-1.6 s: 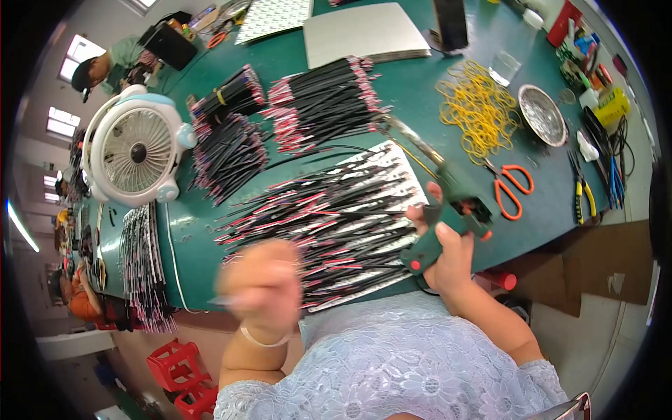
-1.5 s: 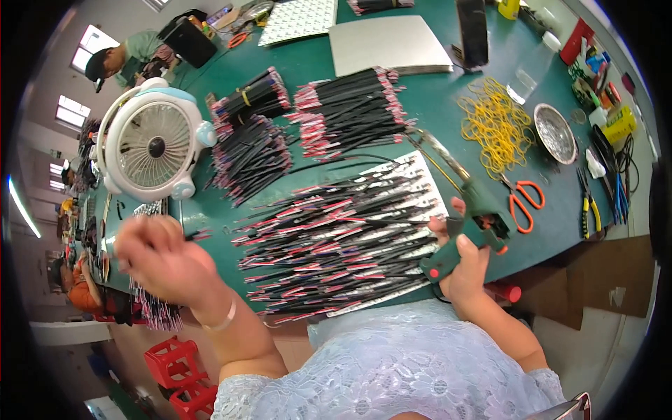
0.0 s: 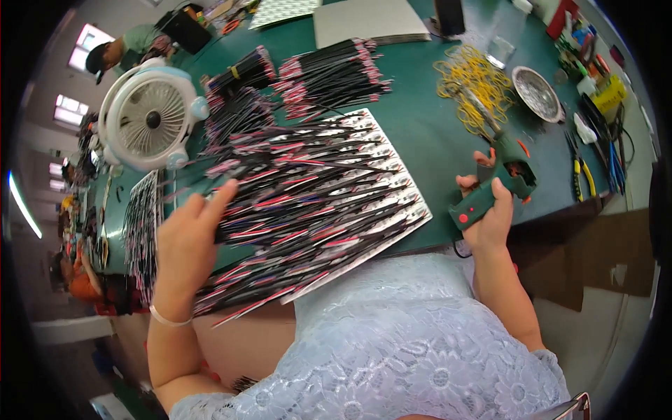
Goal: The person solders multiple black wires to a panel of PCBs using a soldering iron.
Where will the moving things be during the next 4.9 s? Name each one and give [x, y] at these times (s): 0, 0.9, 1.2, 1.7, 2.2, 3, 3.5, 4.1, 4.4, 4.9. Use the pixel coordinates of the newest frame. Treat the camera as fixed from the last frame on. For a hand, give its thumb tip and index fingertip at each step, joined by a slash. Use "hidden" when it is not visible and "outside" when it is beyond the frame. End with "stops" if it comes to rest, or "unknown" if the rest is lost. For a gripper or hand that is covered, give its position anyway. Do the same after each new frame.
green soldering gun: [506, 171] [505, 173] [512, 181] [506, 185] [507, 182] [507, 181] [508, 178] [536, 211] [511, 201] [553, 181]
PCB panel covered with wires: [320, 205] [149, 231] [150, 226] [142, 228] stops
white PCB panel with metal back: [370, 21] [370, 21] [370, 21] [370, 21] [369, 28] [357, 18] outside [387, 216] [384, 215] [392, 174]
left hand: [209, 231]/[225, 184] [136, 274]/[125, 257] [137, 275]/[127, 255] [244, 37]/[234, 20] [325, 33]/[305, 38] [304, 7]/[306, 13] outside [317, 229]/[323, 224] [311, 238]/[335, 228] [350, 232]/[359, 192]
right hand: [495, 180]/[488, 151] [504, 178]/[496, 153] [503, 182]/[496, 156] [499, 190]/[494, 170] [497, 197]/[489, 176] [500, 197]/[491, 177] [497, 195]/[492, 171] [531, 228]/[521, 198] [508, 222]/[494, 195] [546, 198]/[533, 168]

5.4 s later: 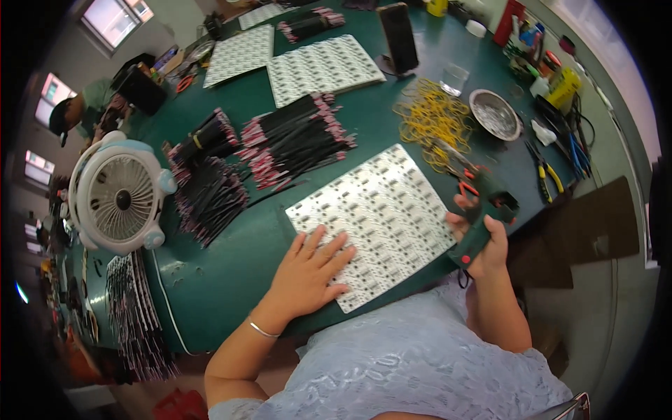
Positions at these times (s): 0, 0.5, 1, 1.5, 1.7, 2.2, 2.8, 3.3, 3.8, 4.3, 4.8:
green soldering gun: [490, 204] [476, 200] [536, 195] [616, 203] [542, 194] [454, 179] [399, 232] [387, 234] [403, 226] [394, 233] [409, 206]
handful of black wires with blue and red tips: hidden [204, 192] [198, 172] [213, 243] [222, 238] [260, 237] [264, 243] [265, 242] [265, 240] [263, 236] [260, 236]
left hand: [345, 289]/[352, 250] [204, 198]/[201, 180] [199, 187]/[195, 175] [203, 223]/[190, 213] [225, 226]/[222, 213] [267, 239]/[268, 222] [281, 237]/[289, 222] stops
right hand: [487, 217]/[470, 193] [474, 224]/[460, 198] [524, 219]/[516, 180] [611, 208]/[600, 179] [540, 218]/[525, 189] [452, 209]/[435, 179] [394, 262]/[382, 251] [386, 250]/[374, 237] [400, 254]/[384, 240] [392, 248]/[384, 240] [396, 233]/[393, 212]

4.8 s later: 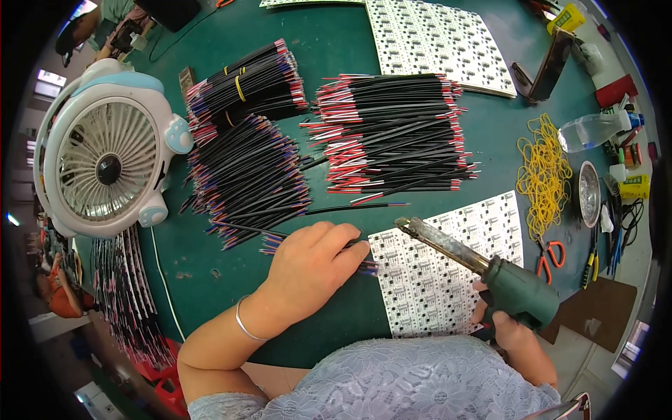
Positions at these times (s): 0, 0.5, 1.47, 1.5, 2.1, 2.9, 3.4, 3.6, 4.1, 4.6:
green soldering gun: [511, 286] [490, 301] [476, 304] [476, 304] [484, 306] [509, 301] [487, 321] [478, 324] [468, 328] [478, 326]
handful of black wires with blue and red tips: [319, 257] [322, 275] [323, 282] [323, 282] [323, 280] [322, 279] [325, 291] stops
left hand: [349, 259]/[362, 247] [339, 279]/[351, 266] [347, 275]/[360, 261] [347, 275]/[360, 261] [347, 275]/[361, 260] [350, 274]/[359, 260] [353, 291]/[362, 279] [352, 292]/[366, 280] stops
right hand: [495, 319]/[485, 274] [474, 321]/[467, 301] [463, 328]/[461, 311] [464, 326]/[461, 310] [467, 330]/[463, 314] [485, 333]/[481, 290] [466, 342]/[461, 329] [462, 344]/[461, 325] [458, 342]/[456, 329] [465, 340]/[463, 324]

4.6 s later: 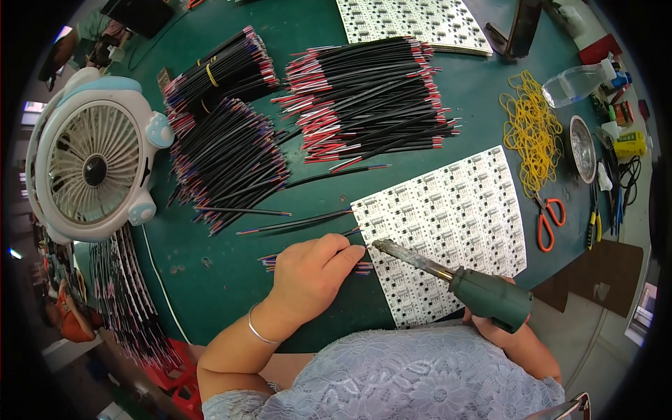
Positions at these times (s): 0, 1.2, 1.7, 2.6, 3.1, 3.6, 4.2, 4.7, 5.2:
green soldering gun: [481, 293] [474, 294] [498, 291] [486, 302] [475, 316] [466, 319] [470, 323] [464, 327] [512, 303]
handful of black wires with blue and red tips: [317, 266] [318, 271] [319, 270] [319, 289] [325, 285] [326, 286] [325, 285] [326, 285] [342, 311]
left hand: [342, 263]/[358, 251] [350, 269]/[360, 252] [351, 266]/[360, 251] [351, 281]/[353, 270] [351, 278]/[364, 266] [350, 278]/[362, 268] [347, 278]/[362, 269] [352, 282]/[364, 272] [357, 305]/[366, 292]
right hand: [470, 309]/[465, 292] [464, 311]/[460, 294] [468, 320]/[459, 293] [471, 331]/[458, 293] [458, 333]/[457, 311] [451, 334]/[450, 318] [455, 332]/[453, 319] [451, 338]/[446, 326] [495, 334]/[488, 287]

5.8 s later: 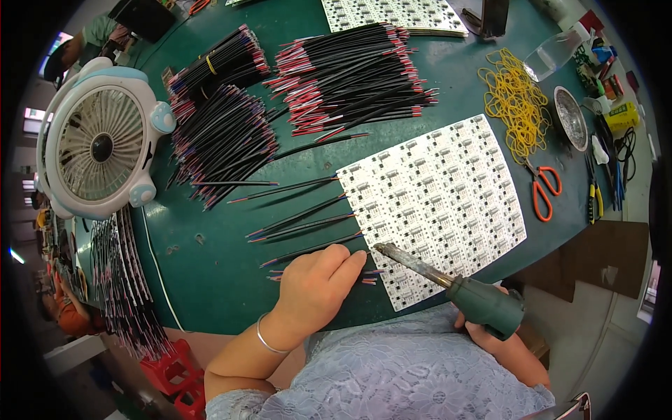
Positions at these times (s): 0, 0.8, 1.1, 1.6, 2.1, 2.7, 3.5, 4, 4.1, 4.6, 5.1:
green soldering gun: [477, 301] [476, 311] [473, 311] [469, 314] [494, 303] [469, 293] [478, 293] [480, 302] [476, 302] [471, 306] [500, 256]
handful of black wires with blue and red tips: [322, 277] [325, 276] [325, 274] [325, 277] [324, 277] [310, 257] [311, 255] [319, 274] stops
left hand: [348, 271]/[359, 256] [351, 267]/[359, 255] [351, 266]/[359, 255] [350, 269]/[360, 259] [350, 270]/[360, 259] [337, 254]/[351, 239] [340, 255]/[352, 240] [342, 272]/[356, 253] stops
right hand: [459, 322]/[453, 310] [460, 316]/[454, 304] [462, 319]/[458, 304] [457, 323]/[450, 313] [463, 319]/[459, 299] [460, 308]/[454, 290] [456, 313]/[452, 295] [461, 322]/[459, 301] [459, 322]/[458, 297] [462, 321]/[458, 301] [492, 293]/[467, 251]

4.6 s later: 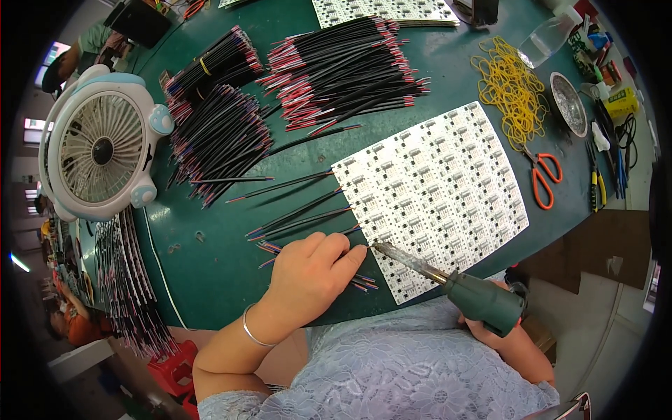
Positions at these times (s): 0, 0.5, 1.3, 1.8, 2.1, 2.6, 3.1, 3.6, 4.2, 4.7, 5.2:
green soldering gun: [474, 298] [501, 245] [495, 297] [481, 300] [472, 297] [465, 295] [501, 288] [616, 179] [491, 309] [478, 306] [472, 311]
handful of black wires with blue and red tips: [318, 266] [315, 262] [314, 272] [314, 276] [309, 265] [308, 264] [313, 263] [308, 263] [322, 284] [320, 278] [321, 277]
left hand: [342, 266]/[359, 252] [341, 262]/[356, 249] [331, 268]/[346, 255] [347, 271]/[355, 256] [336, 260]/[348, 240] [342, 254]/[351, 240] [348, 257]/[361, 242] [335, 254]/[347, 242] [347, 275]/[357, 259] stops
right hand: [464, 313]/[460, 293] [494, 284]/[467, 242] [476, 313]/[470, 289] [462, 318]/[455, 300] [452, 313]/[453, 284] [450, 311]/[450, 290] [471, 306]/[472, 277] [603, 179]/[607, 170] [477, 308]/[463, 297] [447, 310]/[457, 300] [450, 317]/[454, 304]

